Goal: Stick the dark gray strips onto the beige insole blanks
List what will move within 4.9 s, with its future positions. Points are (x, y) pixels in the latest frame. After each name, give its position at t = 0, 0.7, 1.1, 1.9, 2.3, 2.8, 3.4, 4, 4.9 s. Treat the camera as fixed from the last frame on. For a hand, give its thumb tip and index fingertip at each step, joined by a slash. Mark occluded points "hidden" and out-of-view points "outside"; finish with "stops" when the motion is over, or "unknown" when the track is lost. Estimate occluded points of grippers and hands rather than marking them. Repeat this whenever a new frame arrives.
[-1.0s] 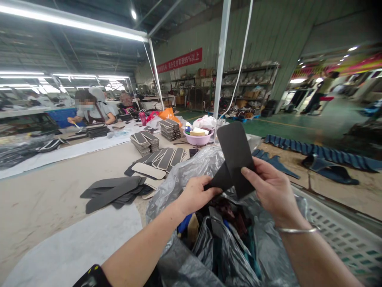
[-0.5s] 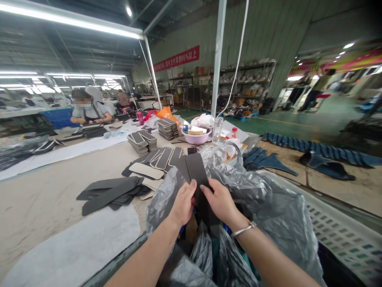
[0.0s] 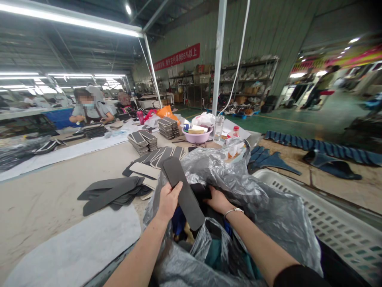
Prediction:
bunch of dark gray strips: (184, 194) (191, 188) (196, 191) (191, 207) (186, 223) (187, 232) (177, 263) outside outside
gray plastic bag of scraps: (230, 223) (230, 223) (230, 223) (230, 223) (238, 228) (241, 239) (238, 245) (241, 243) (234, 243)
left hand: (182, 183)/(184, 180) (193, 185)/(194, 181) (202, 188)/(204, 180) (186, 184)/(189, 180) (192, 196)/(194, 198) (196, 203)/(198, 205) (195, 262)/(202, 249) outside outside
right hand: (206, 200)/(207, 187) (231, 166)/(224, 163) (205, 179)/(200, 180) (212, 202)/(208, 195) (222, 245)/(229, 256) (240, 257)/(226, 228) (265, 221)/(274, 219) (250, 233)/(256, 209) (285, 225)/(279, 210)

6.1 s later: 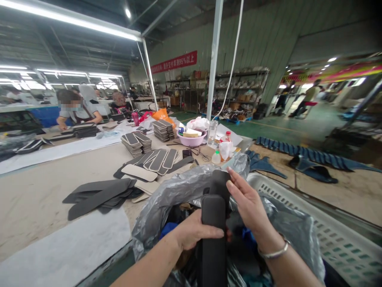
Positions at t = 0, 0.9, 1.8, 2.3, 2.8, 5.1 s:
bunch of dark gray strips: (214, 235) (195, 235) (195, 246) (202, 242) (199, 234) (111, 188)
left hand: (223, 236)/(229, 220) (199, 217)/(206, 211) (199, 221)/(205, 217) (204, 222)/(211, 216) (200, 227)/(206, 214) (105, 174)/(116, 169)
right hand: (230, 184)/(227, 171) (249, 274)/(231, 252) (245, 242)/(243, 238) (236, 231)/(229, 220) (239, 250)/(241, 236) (221, 257)/(217, 243)

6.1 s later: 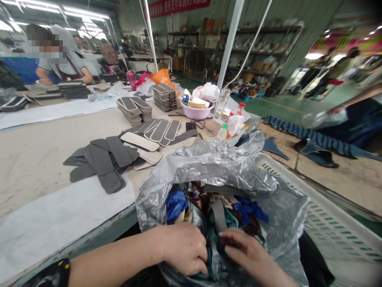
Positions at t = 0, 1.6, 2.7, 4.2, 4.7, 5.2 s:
bunch of dark gray strips: (218, 217) (208, 249) (231, 206) (199, 208) (106, 148) (112, 131)
gray plastic bag of scraps: (220, 211) (222, 199) stops
left hand: (208, 274)/(202, 269) (214, 249)/(213, 257) (218, 200)/(220, 196) (214, 221)/(215, 197) (115, 135)/(127, 135) (135, 134)/(134, 131)
right hand: (230, 249)/(222, 243) (244, 272)/(230, 239) (261, 222)/(259, 212) unknown

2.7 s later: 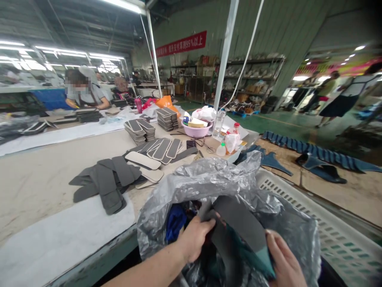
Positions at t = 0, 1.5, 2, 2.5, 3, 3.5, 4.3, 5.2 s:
bunch of dark gray strips: (230, 227) (195, 228) (116, 173) (122, 159) (122, 159) (122, 159) hidden hidden
stack of dark gray strips: hidden hidden hidden (215, 211) (244, 204) (260, 207) (124, 165) (124, 165)
gray plastic bag of scraps: (226, 223) (226, 223) (226, 223) (226, 223) (230, 212) (226, 217) stops
left hand: (217, 220)/(219, 215) (211, 243)/(213, 216) (122, 157)/(132, 157) (138, 156)/(138, 153) (195, 176)/(198, 170) (246, 234)/(246, 225) (168, 176)/(170, 173) (184, 188)/(190, 183)

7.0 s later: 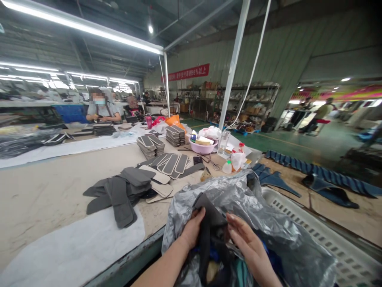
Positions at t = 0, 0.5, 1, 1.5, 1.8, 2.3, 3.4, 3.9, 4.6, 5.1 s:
long dark gray strips: (206, 217) (199, 215) (167, 197) (139, 173) stops
few dark gray strips: hidden hidden hidden hidden hidden hidden hidden (230, 213) (230, 239) (233, 229)
gray plastic bag of scraps: (239, 235) (239, 235) (239, 235) (239, 235) (242, 244) (237, 245) (235, 241) (249, 234) (249, 233) (246, 232)
left hand: (204, 208)/(208, 208) (211, 217)/(212, 202) (151, 178)/(156, 175) (170, 183)/(165, 170) (197, 205)/(198, 190) (188, 191)/(186, 175) (237, 266)/(231, 262) (219, 220)/(217, 210) (209, 181)/(211, 181) (225, 215)/(224, 215)
right hand: (233, 232)/(231, 216) (231, 230)/(225, 221) unknown

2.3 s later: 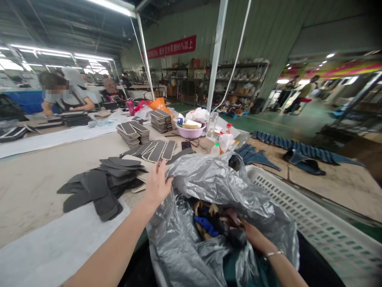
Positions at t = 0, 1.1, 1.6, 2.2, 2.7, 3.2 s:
few dark gray strips: hidden hidden (216, 193) (215, 217) (217, 208) (210, 220)
gray plastic bag of scraps: (221, 222) (220, 217) (233, 210) (233, 210) (230, 209) hidden
left hand: (172, 177)/(168, 161) (221, 239)/(216, 236) (205, 201)/(203, 192) (194, 165)/(197, 164) (209, 196)/(209, 195) (205, 218)/(205, 213)

